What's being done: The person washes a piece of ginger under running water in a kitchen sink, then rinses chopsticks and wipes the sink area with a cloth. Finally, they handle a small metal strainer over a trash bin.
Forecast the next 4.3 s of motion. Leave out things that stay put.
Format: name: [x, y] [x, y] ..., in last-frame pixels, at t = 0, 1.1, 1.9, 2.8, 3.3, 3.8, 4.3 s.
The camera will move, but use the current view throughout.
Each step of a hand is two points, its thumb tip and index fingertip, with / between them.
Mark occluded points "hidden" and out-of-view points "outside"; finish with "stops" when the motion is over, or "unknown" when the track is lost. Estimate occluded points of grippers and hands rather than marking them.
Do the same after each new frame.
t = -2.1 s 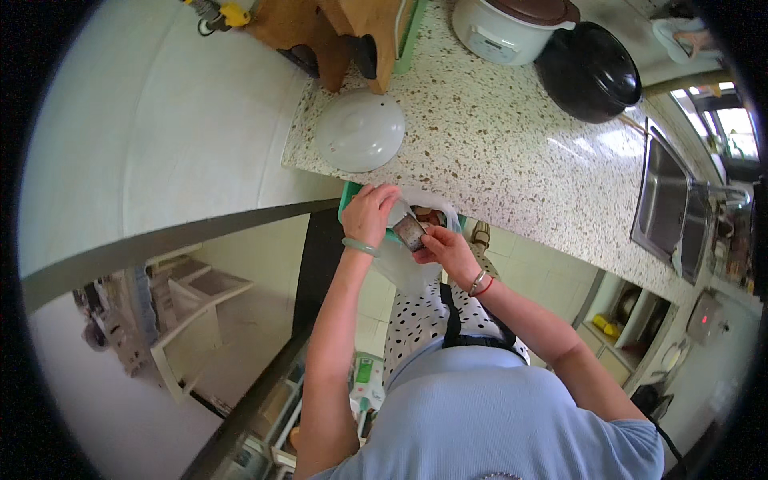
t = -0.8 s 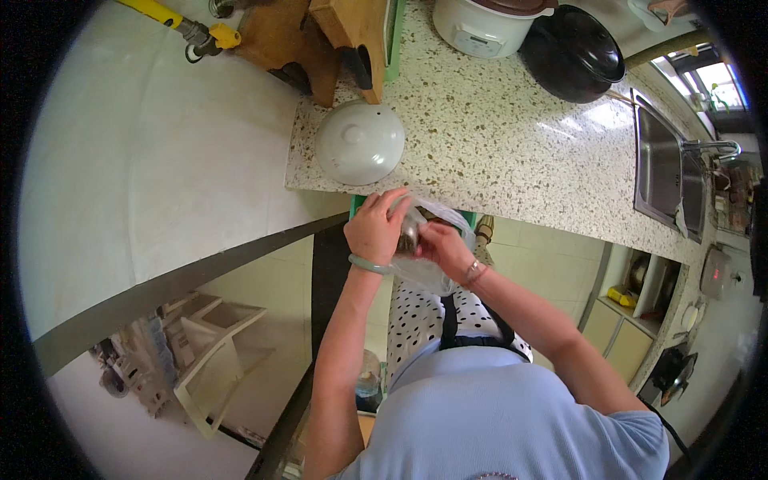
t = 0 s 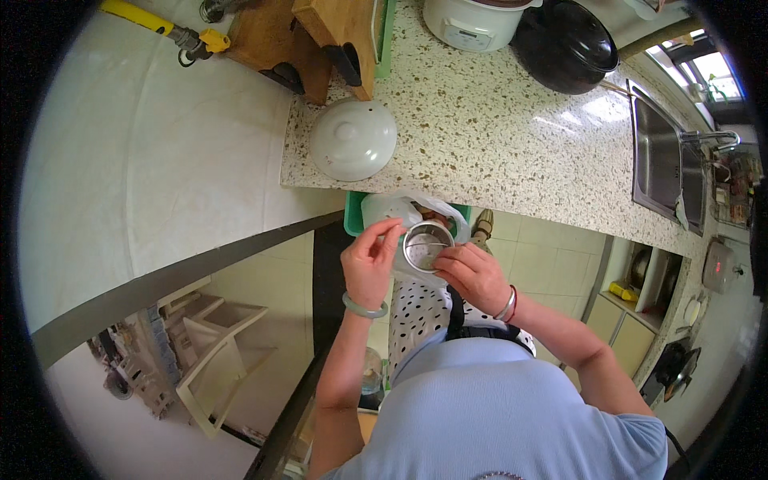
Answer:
small metal sink strainer: [427, 246] [424, 252] [407, 259] [413, 260] [409, 256] [416, 251] [414, 249]
left hand: [398, 230]/[398, 223] [390, 238]/[419, 232] [374, 242]/[410, 238] [390, 244]/[411, 235] [383, 245]/[404, 226] [394, 246]/[405, 221] [395, 247]/[404, 218]
right hand: [442, 275]/[440, 264] [434, 239]/[438, 225] [435, 238]/[429, 227] [426, 236]/[427, 230] [440, 232]/[436, 224] [436, 248]/[443, 238] [435, 281]/[416, 246]

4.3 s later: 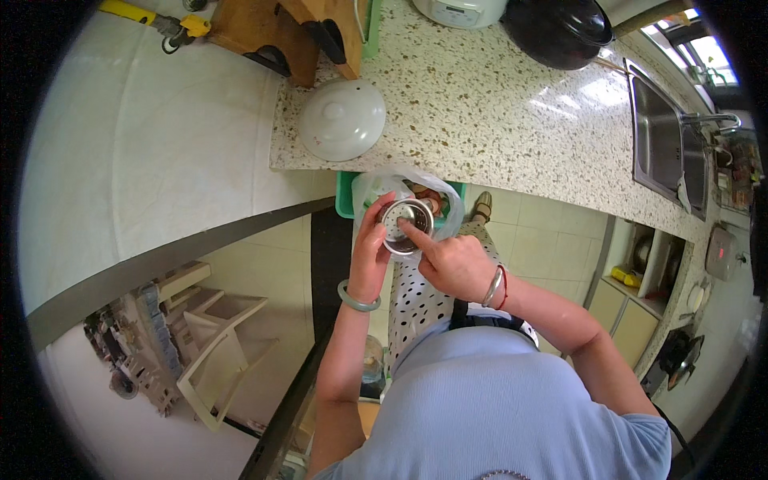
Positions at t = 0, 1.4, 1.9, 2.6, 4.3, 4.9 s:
small metal sink strainer: [404, 226] [399, 228] [402, 228] [401, 226] [402, 206] [632, 149]
left hand: [384, 224]/[393, 194] [379, 231]/[387, 195] [382, 232]/[389, 194] [390, 235]/[389, 192] [386, 215]/[382, 191] [632, 149]/[629, 127]
right hand: [427, 260]/[406, 223] [430, 255]/[406, 229] [429, 260]/[403, 238] [426, 253]/[411, 230] [437, 208]/[436, 213] [642, 159]/[638, 163]

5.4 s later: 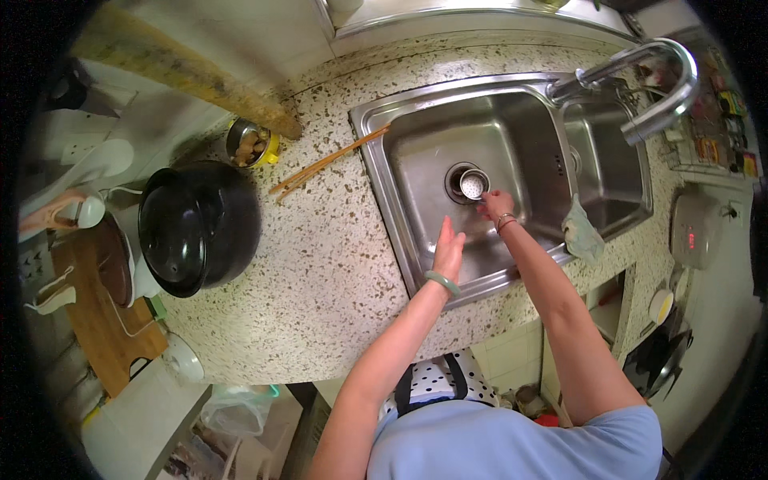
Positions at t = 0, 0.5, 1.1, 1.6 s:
small metal sink strainer: [474, 185] [467, 184] [446, 204] hidden
left hand: [464, 232]/[446, 216] [455, 223]/[443, 210] [378, 314]/[386, 291] [289, 459]/[283, 443]
right hand: [481, 192]/[482, 196] [477, 188]/[482, 198] [444, 189]/[446, 186] [265, 444]/[273, 444]

